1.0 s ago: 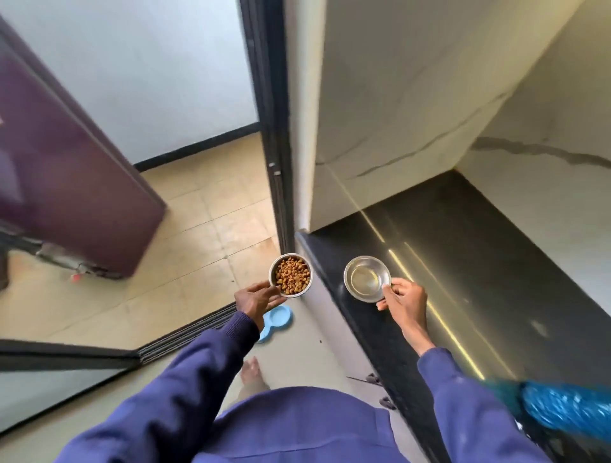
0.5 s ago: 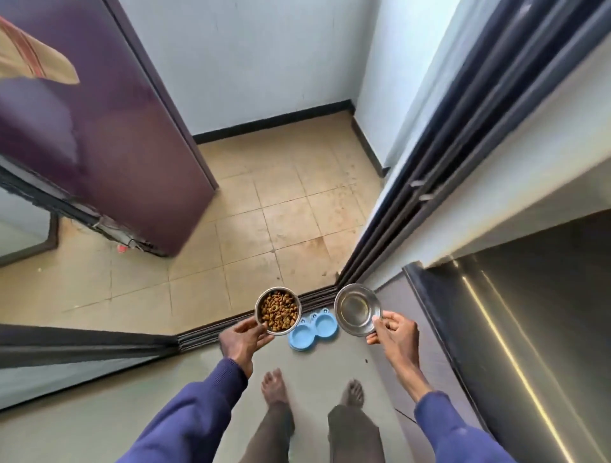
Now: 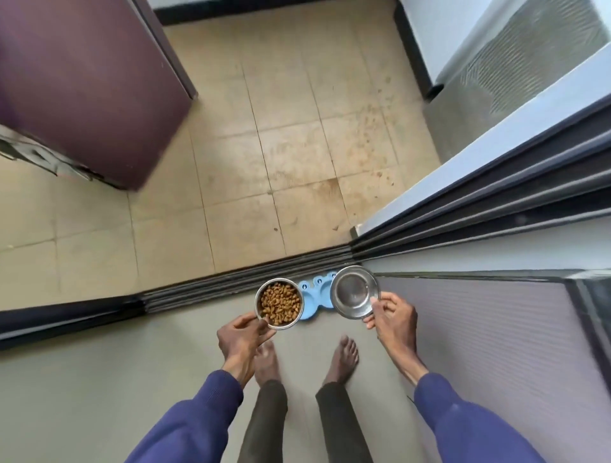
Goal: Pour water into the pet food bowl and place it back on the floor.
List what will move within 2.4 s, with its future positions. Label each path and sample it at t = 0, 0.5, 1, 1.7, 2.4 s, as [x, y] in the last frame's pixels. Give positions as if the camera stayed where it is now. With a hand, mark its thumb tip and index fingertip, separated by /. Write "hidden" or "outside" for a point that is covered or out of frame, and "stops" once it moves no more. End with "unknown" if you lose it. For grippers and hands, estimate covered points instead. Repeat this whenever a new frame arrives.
steel bowl of kibble: [280, 304] [295, 310] [301, 307] stops
steel bowl of water: [354, 292] [333, 301] [336, 300] [333, 296] [333, 293]
left hand: [268, 325]/[261, 319] [289, 324]/[283, 322] [298, 319]/[290, 316] [300, 316]/[284, 309] [298, 313]/[284, 305]
right hand: [374, 301]/[373, 300] [345, 304]/[347, 306] [346, 301]/[348, 305] [344, 301]/[347, 291] [344, 298]/[347, 290]

